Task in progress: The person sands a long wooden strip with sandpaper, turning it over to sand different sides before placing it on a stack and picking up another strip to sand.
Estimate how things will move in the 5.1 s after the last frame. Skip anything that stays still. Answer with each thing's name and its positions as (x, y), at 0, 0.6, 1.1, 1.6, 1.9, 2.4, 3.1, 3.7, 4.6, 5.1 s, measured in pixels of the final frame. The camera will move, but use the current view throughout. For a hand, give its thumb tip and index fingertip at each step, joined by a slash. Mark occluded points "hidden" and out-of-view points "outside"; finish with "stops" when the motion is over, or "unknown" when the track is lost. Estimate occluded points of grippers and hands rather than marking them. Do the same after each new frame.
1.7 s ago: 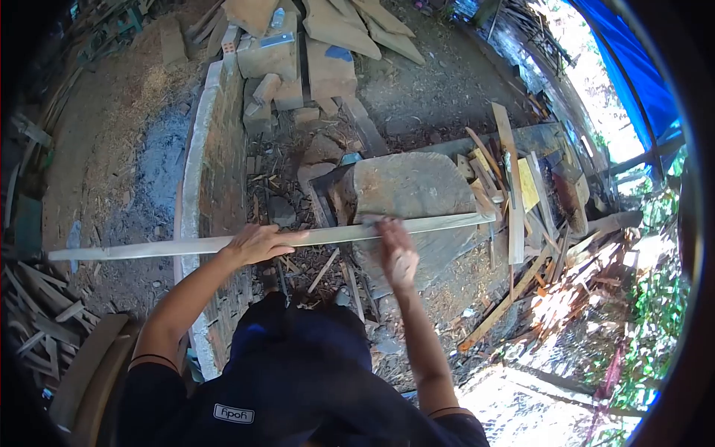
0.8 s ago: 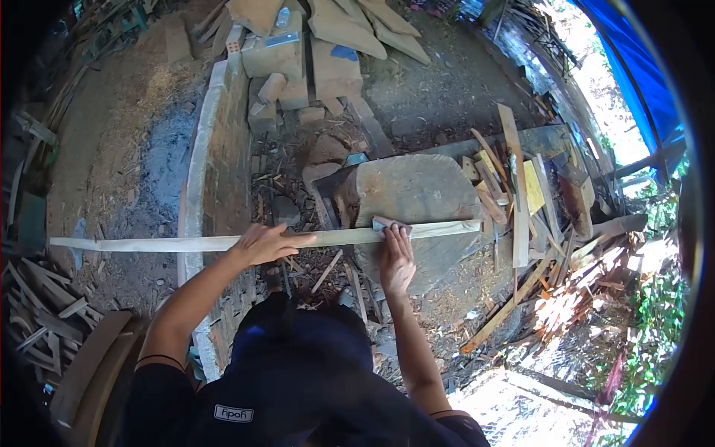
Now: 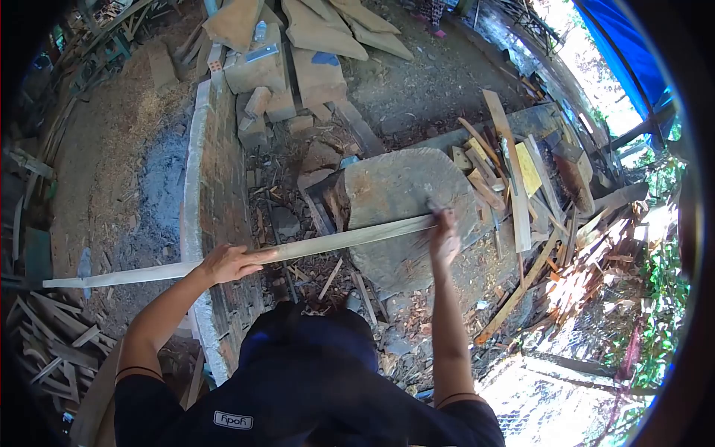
long pale notched wooden strip: (192, 268) (185, 269) (181, 264) (217, 257) (264, 249) (238, 258) (282, 255) (312, 254) (343, 244) (363, 240)
folded piece of sandpaper: (437, 212) (375, 227) (380, 224) (359, 229) (429, 204) (346, 229) (418, 212) (370, 227) (420, 215) (422, 211)
left hand: (259, 271)/(274, 254) (243, 274)/(256, 256) (239, 270)/(253, 253) (292, 260)/(308, 241) (303, 258)/(310, 228) (255, 264)/(245, 247) (314, 268)/(295, 249) (294, 276)/(279, 264) (303, 270)/(289, 254) (284, 278)/(275, 248)
right hand: (439, 219)/(436, 211) (390, 235)/(388, 224) (390, 235)/(388, 221) (372, 242)/(367, 230) (435, 213)/(434, 204) (362, 239)/(359, 224) (419, 218)/(416, 212) (375, 241)/(376, 226) (413, 228)/(417, 217) (418, 224)/(418, 215)

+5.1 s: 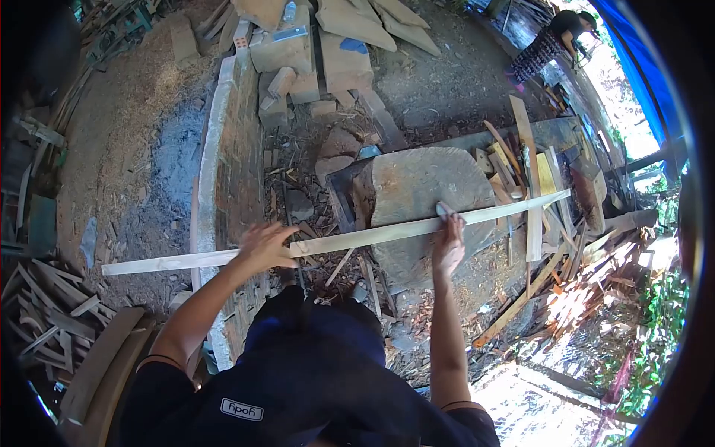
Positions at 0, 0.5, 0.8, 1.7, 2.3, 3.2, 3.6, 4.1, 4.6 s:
long pale notched wooden strip: (385, 234) (411, 228) (417, 228) (392, 231) (364, 237) (339, 239) (304, 237) (278, 241) (261, 254)
folded piece of sandpaper: (446, 211) (423, 211) (406, 221) (378, 226) (445, 214) (394, 221) (395, 224) (409, 219) (430, 215)
left hand: (301, 264)/(295, 233) (353, 255)/(333, 242) (353, 256)/(333, 242) (324, 257)/(313, 256) (295, 262)/(284, 263) (319, 259)/(312, 244) (289, 255)/(280, 234) (299, 255)/(297, 229) (288, 262)/(285, 236)
right hand: (440, 224)/(441, 214) (423, 225)/(426, 217) (414, 235)/(412, 221) (391, 240)/(389, 226) (444, 227)/(444, 217) (405, 236)/(404, 221) (400, 238)/(401, 226) (414, 232)/(414, 221) (430, 227)/(432, 218)

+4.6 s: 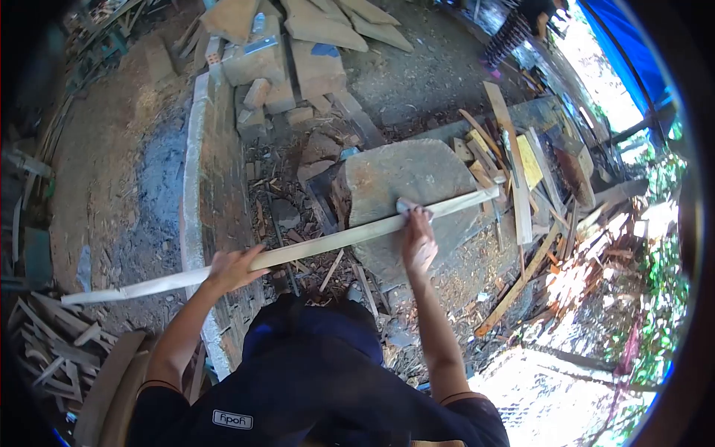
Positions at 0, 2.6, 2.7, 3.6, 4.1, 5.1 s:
long pale notched wooden strip: (246, 264) hidden hidden (305, 220) (371, 213) (416, 215)
folded piece of sandpaper: (409, 208) hidden hidden (400, 208) (384, 206) (334, 227)

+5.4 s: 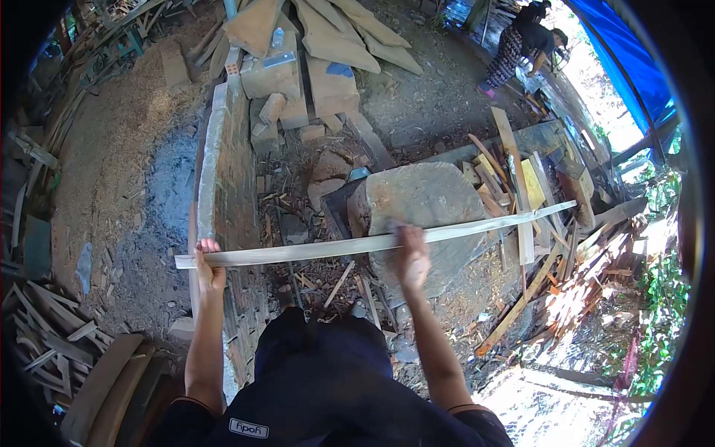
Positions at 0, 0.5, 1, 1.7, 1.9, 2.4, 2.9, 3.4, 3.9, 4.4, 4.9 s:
long pale notched wooden strip: (430, 235) (437, 238) (430, 239) (388, 246) (385, 247) (420, 242) (435, 245) (410, 254) (395, 256) (371, 260) (357, 261)
folded piece of sandpaper: (399, 228) (402, 228) (377, 232) (276, 255) (208, 259) (374, 234) (410, 238) (415, 245) (420, 246) (427, 243) (428, 249)
left hand: (194, 246)/(201, 240) (200, 248)/(205, 243) (176, 258)/(181, 248) (195, 251)/(209, 242) (191, 252)/(209, 242) (243, 249)/(227, 227) (296, 274)/(287, 253) (263, 281)/(258, 254) (310, 273)/(313, 249) (312, 275)/(315, 249) (317, 274)/(323, 250)
right hand: (401, 240)/(396, 226) (400, 240)/(395, 227) (380, 247)/(375, 234) (296, 259)/(282, 250) (230, 266)/(218, 258) (374, 249)/(367, 238) (414, 252)/(410, 238) (416, 254)/(416, 242) (424, 256)/(420, 244) (429, 256)/(428, 245) (437, 263)/(439, 250)

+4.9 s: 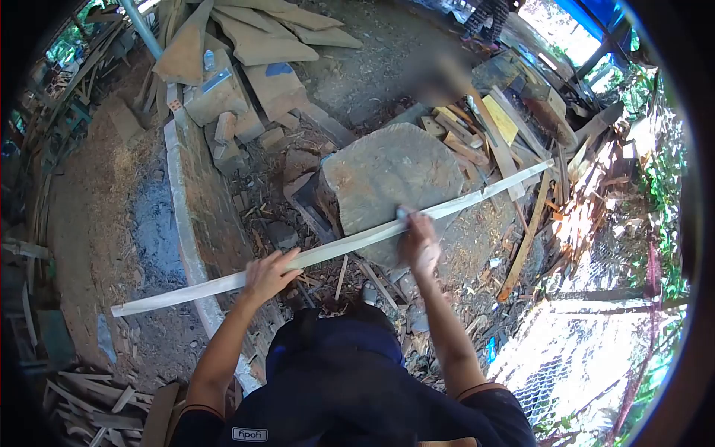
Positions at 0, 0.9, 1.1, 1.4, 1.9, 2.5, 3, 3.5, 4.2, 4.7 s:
long pale notched wooden strip: (337, 248) (301, 262) (276, 267) (262, 270) (268, 260) (259, 262) (251, 272) (242, 280) (239, 301) (212, 323)
folded piece of sandpaper: (404, 215) (427, 208) (366, 220) (414, 206) (415, 200) (399, 202) (407, 196) (375, 195) (375, 198) (397, 187)
left hand: (302, 272)/(301, 248) (279, 285)/(281, 260) (275, 287)/(272, 262) (294, 279)/(291, 253) (297, 271)/(297, 245) (294, 270)/(298, 243) (285, 277)/(291, 251) (263, 286)/(265, 259) (244, 310)/(245, 284) (220, 329)/(215, 304)
right hand: (419, 225)/(416, 212) (427, 220)/(424, 207) (381, 232)/(376, 219) (417, 218)/(410, 204) (420, 212)/(413, 200) (407, 213)/(403, 203) (412, 211)/(407, 198) (389, 213)/(384, 197) (390, 211)/(384, 197) (409, 202)/(401, 189)

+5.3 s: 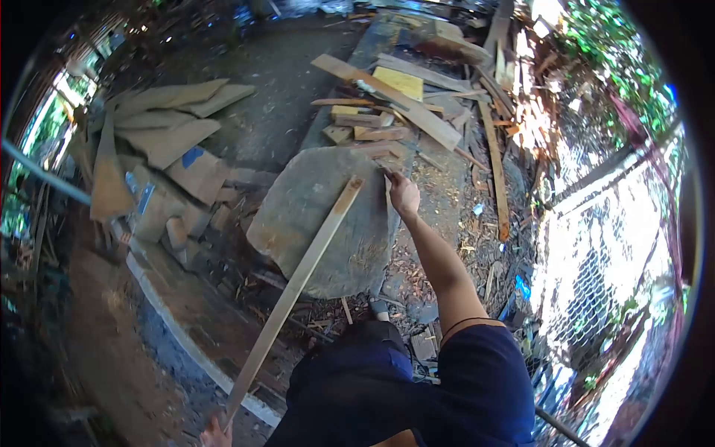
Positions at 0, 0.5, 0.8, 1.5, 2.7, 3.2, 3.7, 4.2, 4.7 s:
long pale notched wooden strip: (229, 413) (208, 280) (391, 302) (275, 415) outside hidden hidden hidden hidden
folded piece of sandpaper: (387, 172) (397, 231) (402, 262) (402, 262) hidden hidden hidden hidden hidden
left hand: (229, 423)/(211, 410) (186, 334)/(166, 313) (262, 306)/(249, 278) (282, 296)/(260, 284) unknown
right hand: (392, 179)/(390, 179) (397, 235)/(405, 207) (339, 272)/(333, 243) (355, 434)/(381, 446) outside outside outside outside outside

